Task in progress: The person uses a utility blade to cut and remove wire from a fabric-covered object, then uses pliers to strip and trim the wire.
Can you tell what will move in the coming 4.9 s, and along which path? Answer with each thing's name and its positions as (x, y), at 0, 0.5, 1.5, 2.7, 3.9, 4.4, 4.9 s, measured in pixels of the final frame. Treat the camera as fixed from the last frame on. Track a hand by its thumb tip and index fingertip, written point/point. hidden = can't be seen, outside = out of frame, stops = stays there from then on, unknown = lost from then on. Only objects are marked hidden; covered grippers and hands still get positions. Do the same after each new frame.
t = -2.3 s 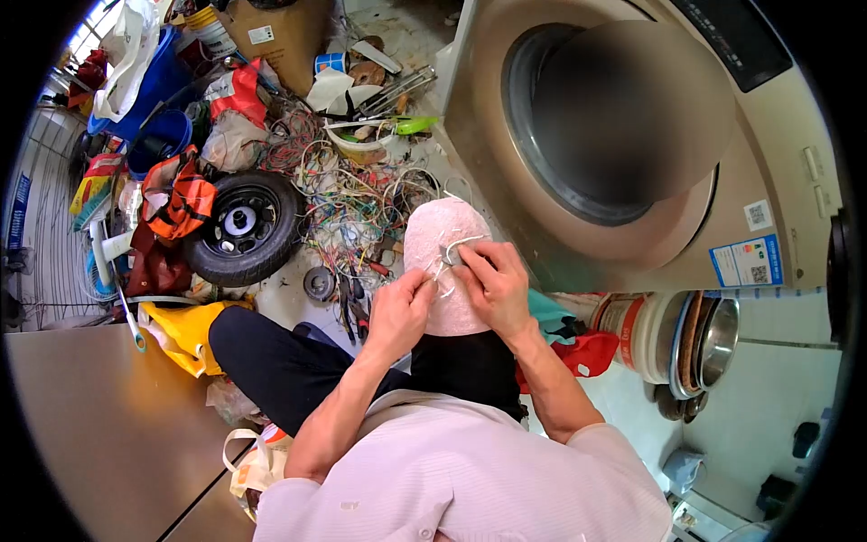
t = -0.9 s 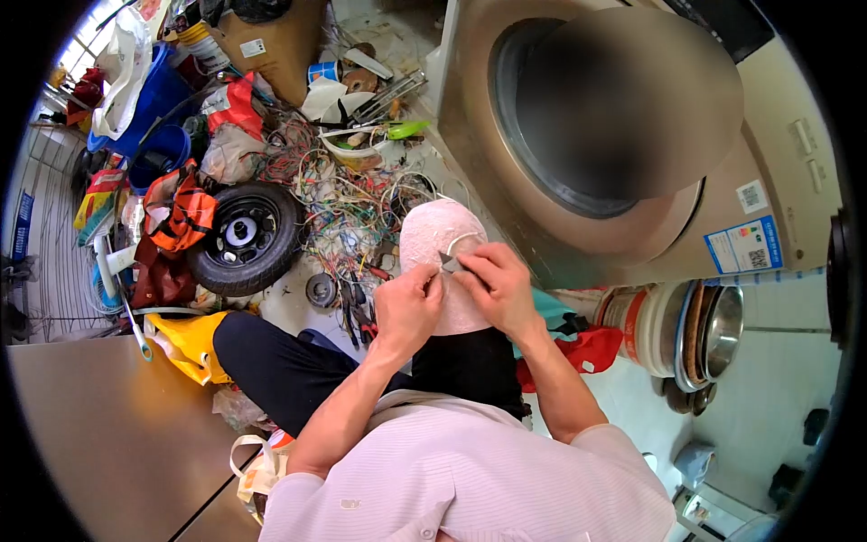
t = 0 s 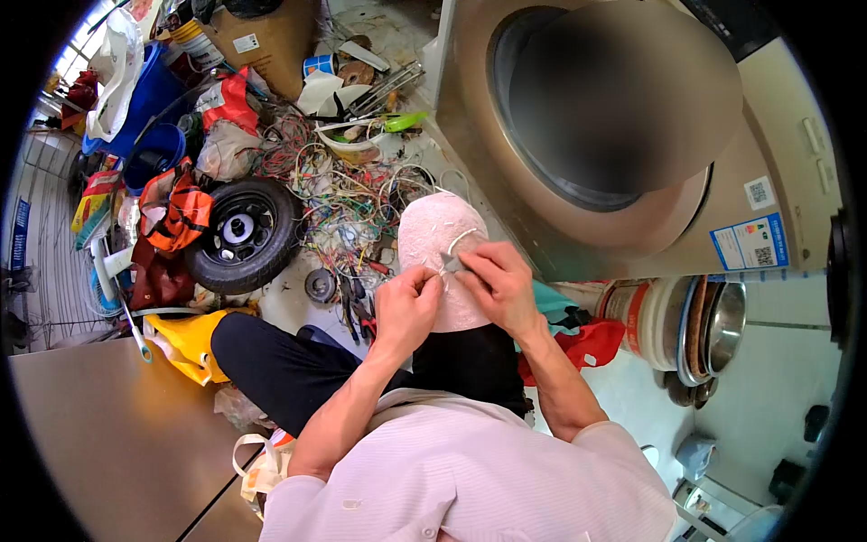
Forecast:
metal utility knife: (459, 267) (463, 262) (502, 265) (455, 274) (460, 274) (458, 278) (463, 269)
left hand: (437, 280)/(436, 283) (437, 286)/(435, 283) (429, 297)/(435, 300) (437, 281)/(438, 291) (434, 289)/(435, 286) (440, 289)/(437, 288) (430, 298)/(427, 299)
right hand: (464, 275)/(467, 257) (463, 274)/(468, 254) (491, 270)/(480, 258) (462, 284)/(461, 267) stops

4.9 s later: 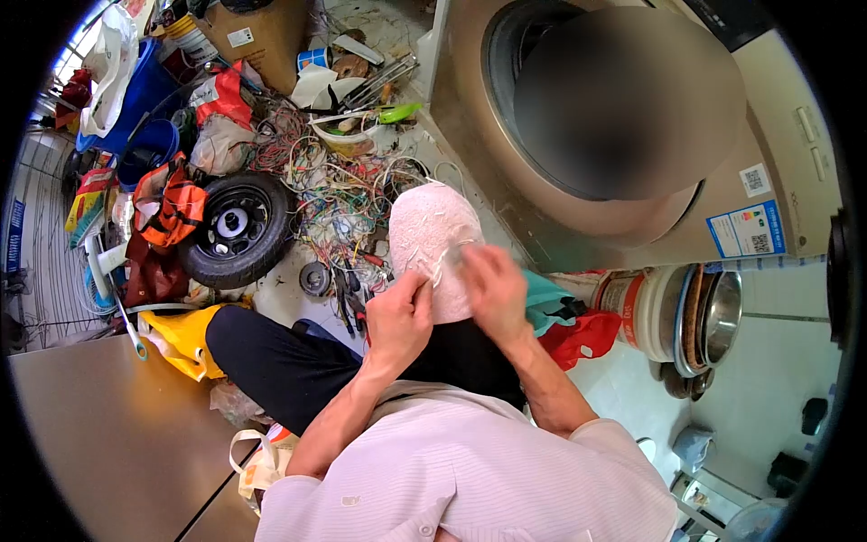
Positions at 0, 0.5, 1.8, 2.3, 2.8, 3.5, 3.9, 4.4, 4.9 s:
white insulated wire: (438, 270) (419, 268) (269, 209) (283, 182) (282, 172) (293, 172) (297, 172) (305, 162) (438, 231)
metal utility knife: (459, 257) (490, 256) (297, 176) (319, 164) (316, 160) (316, 151) (321, 144) (329, 131) (483, 205)
left hand: (426, 287)/(424, 287) (407, 290)/(411, 292) (266, 222)/(273, 220) (277, 184)/(282, 184) (281, 183)/(284, 184) (297, 188)/(297, 192) (294, 179)/(301, 183) (299, 174)/(312, 174) (431, 241)/(431, 241)
right hand: (461, 274)/(464, 256) (465, 249)/(470, 228) (283, 192)/(280, 183) (299, 173)/(303, 171) (302, 151)/(296, 154) (298, 156)/(295, 160) (306, 153)/(308, 165) (310, 146)/(312, 154) (488, 216)/(488, 192)

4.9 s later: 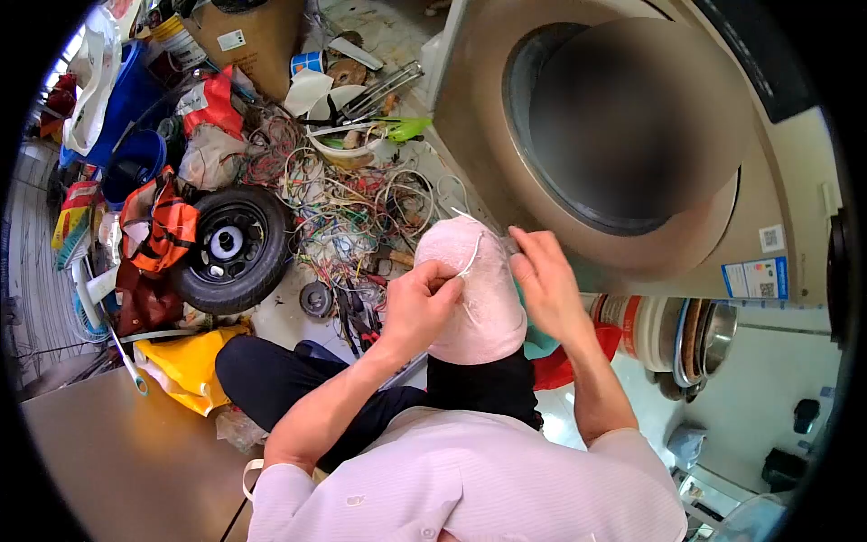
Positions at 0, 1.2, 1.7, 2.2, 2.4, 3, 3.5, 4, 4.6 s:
white insulated wire: (465, 272) (468, 274) (468, 282) (453, 286) (431, 290) (345, 263) (321, 232) (350, 224) (361, 227)
metal utility knife: (512, 247) (488, 272) (488, 266) (527, 265) (500, 250) (397, 220) (369, 205) (383, 195) (389, 193)
left hand: (458, 283)/(457, 281) (463, 296)/(461, 291) (460, 298)/(456, 290) (444, 299)/(445, 297) (429, 300)/(430, 298) (337, 280)/(335, 275) (319, 245)/(317, 248) (346, 237)/(345, 236) (351, 227)/(357, 232)
right hand: (518, 260)/(517, 232) (490, 289)/(492, 271) (490, 281)/(496, 262) (517, 257)/(495, 249) (481, 259)/(483, 250) (371, 236)/(378, 245) (342, 213)/(342, 222) (359, 212)/(357, 216) (368, 210)/(364, 216)

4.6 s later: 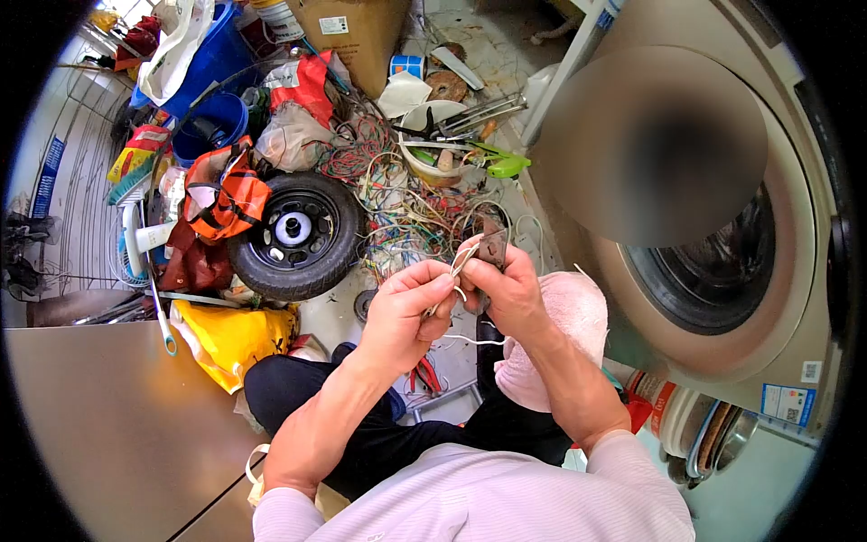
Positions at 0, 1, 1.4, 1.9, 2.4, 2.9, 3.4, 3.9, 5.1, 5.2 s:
white insulated wire: (455, 275) (457, 275) (461, 277) (457, 278) (489, 274) (541, 343) (531, 340) (529, 340) (530, 349) (530, 350)
metal utility knife: (492, 248) (493, 248) (501, 253) (496, 254) (540, 263) (592, 348) (550, 347) stops
left hand: (446, 274)/(450, 279) (444, 278)/(458, 278) (450, 284)/(449, 267) (454, 294)/(448, 276) (474, 290)/(477, 278) (539, 343)/(532, 357) (531, 338)/(529, 350) (523, 341)/(520, 350) (523, 351)/(517, 358) (525, 350)/(521, 360)
right hand: (466, 260)/(461, 264) (464, 266)/(461, 263) (470, 272)/(468, 273) (467, 269)/(466, 268) (506, 272)/(504, 269) (584, 361)/(596, 333) (557, 359)/(558, 341) (551, 364)/(558, 348) stops

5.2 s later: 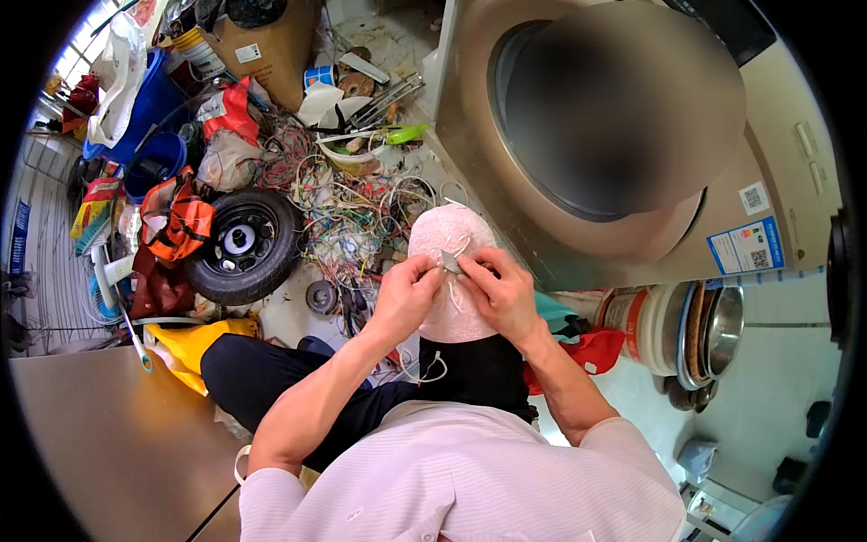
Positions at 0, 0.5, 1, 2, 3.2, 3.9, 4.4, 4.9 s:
white insulated wire: (444, 270) (439, 272) (441, 269) (400, 260) (361, 273) (363, 266) (367, 267) (375, 259)
metal utility knife: (457, 264) (455, 271) (452, 265) (473, 242) (398, 251) (399, 241) stops
left hand: (439, 270)/(440, 283) (437, 270)/(441, 279) (435, 271)/(441, 282) (400, 263)/(403, 268) (361, 283)/(367, 285) (360, 278)/(361, 282) (370, 271)/(370, 278) (367, 271)/(370, 269)
right hand: (466, 279)/(464, 261) (463, 284)/(461, 265) (457, 280)/(458, 261) (439, 251)/(433, 246) (364, 260)/(363, 264) (370, 254)/(369, 256) (374, 260)/(373, 260) (382, 252)/(380, 254)

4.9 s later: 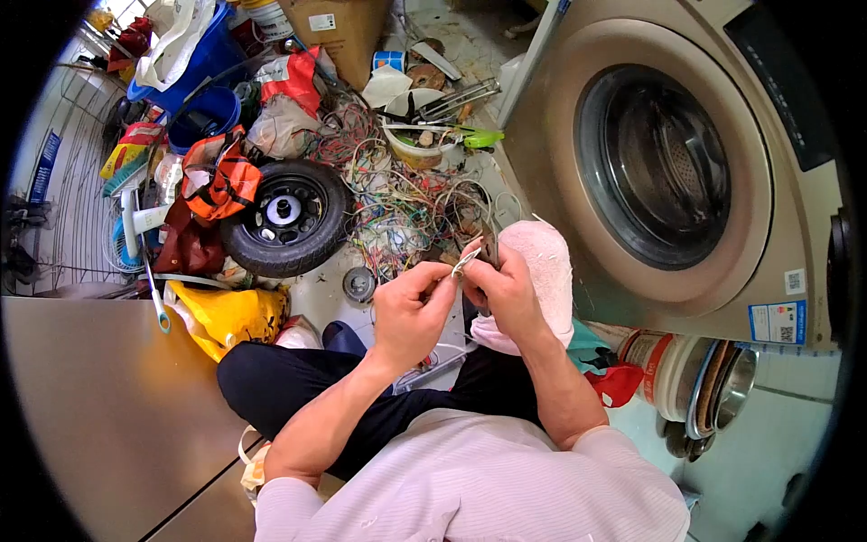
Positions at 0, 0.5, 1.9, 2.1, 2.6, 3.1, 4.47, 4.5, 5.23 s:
white insulated wire: (458, 268) (452, 269) (450, 263) (454, 272) (450, 256) (448, 260) (441, 265) (441, 265) (449, 272)
left hand: (448, 279)/(450, 277) (451, 274)/(447, 272) (450, 273)/(452, 269) (443, 265)/(448, 259) (434, 254)/(441, 251) (426, 255)/(431, 256) (417, 249)/(425, 247) (417, 248)/(424, 247) (423, 259)/(431, 262)
right hand: (467, 263)/(463, 263) (462, 272)/(463, 273) (461, 270)/(465, 272) (474, 265)/(476, 267) (458, 257)/(456, 262) (459, 248)/(464, 258) (449, 265)/(449, 268) (450, 265)/(449, 268) (456, 267)/(453, 275)

